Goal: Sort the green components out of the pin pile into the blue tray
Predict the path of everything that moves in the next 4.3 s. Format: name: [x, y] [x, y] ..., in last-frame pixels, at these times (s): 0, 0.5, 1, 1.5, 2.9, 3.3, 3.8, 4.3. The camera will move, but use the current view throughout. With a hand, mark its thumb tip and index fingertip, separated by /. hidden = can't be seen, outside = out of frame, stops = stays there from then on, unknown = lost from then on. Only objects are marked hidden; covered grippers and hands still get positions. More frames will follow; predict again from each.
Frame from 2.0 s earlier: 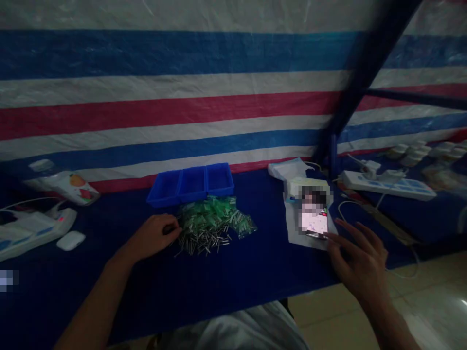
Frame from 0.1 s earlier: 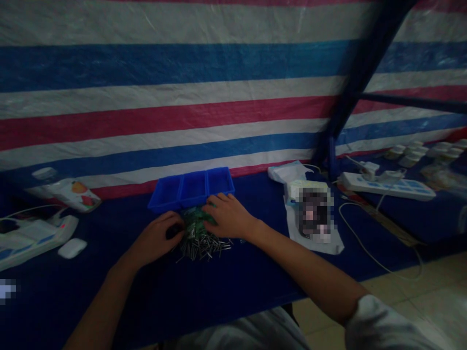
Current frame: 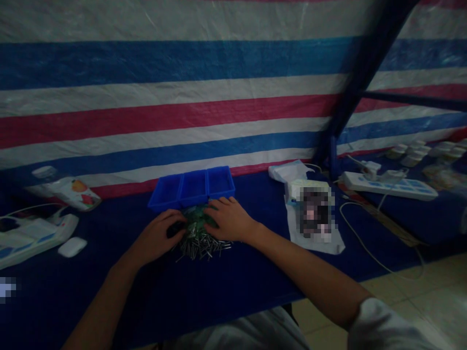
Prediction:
left hand: [184, 229]/[186, 224] [187, 225]/[190, 212] [191, 229]/[192, 214] [190, 228]/[190, 209] [191, 226]/[192, 228] [191, 226]/[192, 227] [192, 228]/[195, 230] [188, 223]/[191, 221]
right hand: [203, 227]/[204, 215] [212, 217]/[213, 214] [218, 214]/[214, 213] [214, 213]/[205, 209] [196, 228]/[195, 227] [195, 227]/[194, 228] [192, 231]/[190, 226] [191, 230]/[194, 213]

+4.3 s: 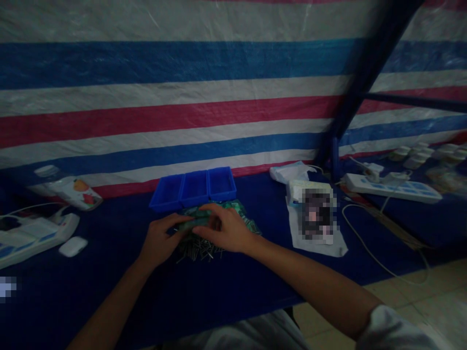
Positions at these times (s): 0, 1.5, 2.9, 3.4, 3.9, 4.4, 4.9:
small green bag of components: [194, 222] [171, 190] stops
left hand: [190, 222]/[193, 220] [162, 199]/[150, 185] [193, 227]/[193, 216] [193, 225]/[192, 217] stops
right hand: [193, 229]/[196, 212] [199, 221]/[201, 226] [204, 240]/[214, 240] [329, 257]/[331, 240] [329, 255]/[330, 237] [322, 239]/[328, 222] [320, 239]/[329, 221]

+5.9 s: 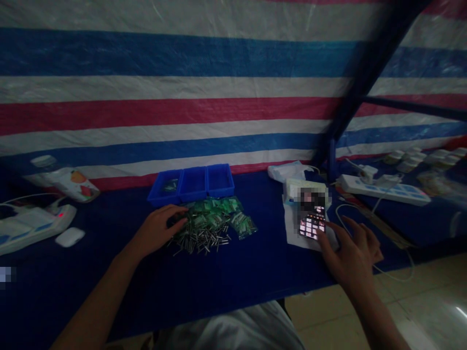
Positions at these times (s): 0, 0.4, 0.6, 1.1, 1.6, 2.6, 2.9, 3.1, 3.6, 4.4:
left hand: [188, 218]/[189, 212] [188, 218]/[189, 212] [188, 218]/[189, 212] [189, 220]/[189, 210] [190, 221]/[190, 211] [187, 219]/[190, 208] [189, 226]/[191, 211] [182, 215]/[186, 207] [186, 212]/[179, 199] [187, 216]/[187, 215]
right hand: [320, 232]/[324, 225] [318, 231]/[322, 224] [306, 225]/[314, 211] [302, 242]/[306, 235] [295, 240]/[301, 224] [274, 237]/[275, 225] [199, 226]/[195, 215] [193, 210]/[188, 205] [189, 217]/[190, 220] [194, 217]/[196, 219]

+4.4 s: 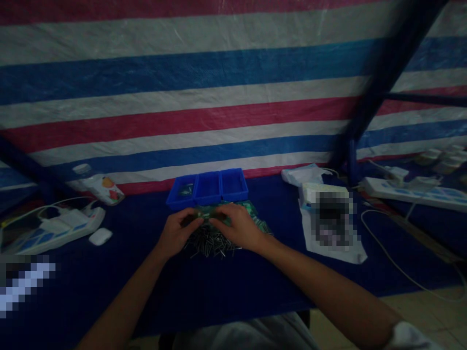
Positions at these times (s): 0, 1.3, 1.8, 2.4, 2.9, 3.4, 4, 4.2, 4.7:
small green bag of components: [205, 214] [204, 213] [184, 192] stops
small metal pin: hidden hidden hidden hidden hidden [231, 211] [227, 187] [227, 187] hidden
left hand: [204, 218]/[204, 217] [200, 218]/[205, 212] [175, 189]/[179, 183] [190, 227]/[195, 228] [200, 228]/[200, 231] [200, 221]/[202, 223] [201, 220]/[203, 221] [201, 221]/[203, 220] [205, 220]/[207, 217]
right hand: [210, 220]/[212, 221] [214, 219]/[208, 216] [228, 206]/[224, 203] [232, 228]/[238, 232] [236, 234]/[238, 236] [234, 210]/[241, 217] [247, 187]/[244, 194] [241, 208]/[238, 205] [240, 214]/[236, 213]

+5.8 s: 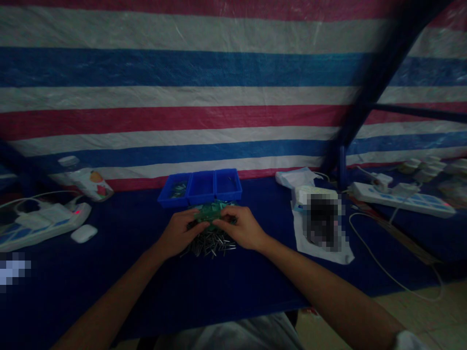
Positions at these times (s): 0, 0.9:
small green bag of components: [209, 212] [177, 198]
left hand: [209, 221]/[212, 224] [165, 197]/[172, 194]
right hand: [214, 222]/[221, 229] [230, 219]/[223, 220]

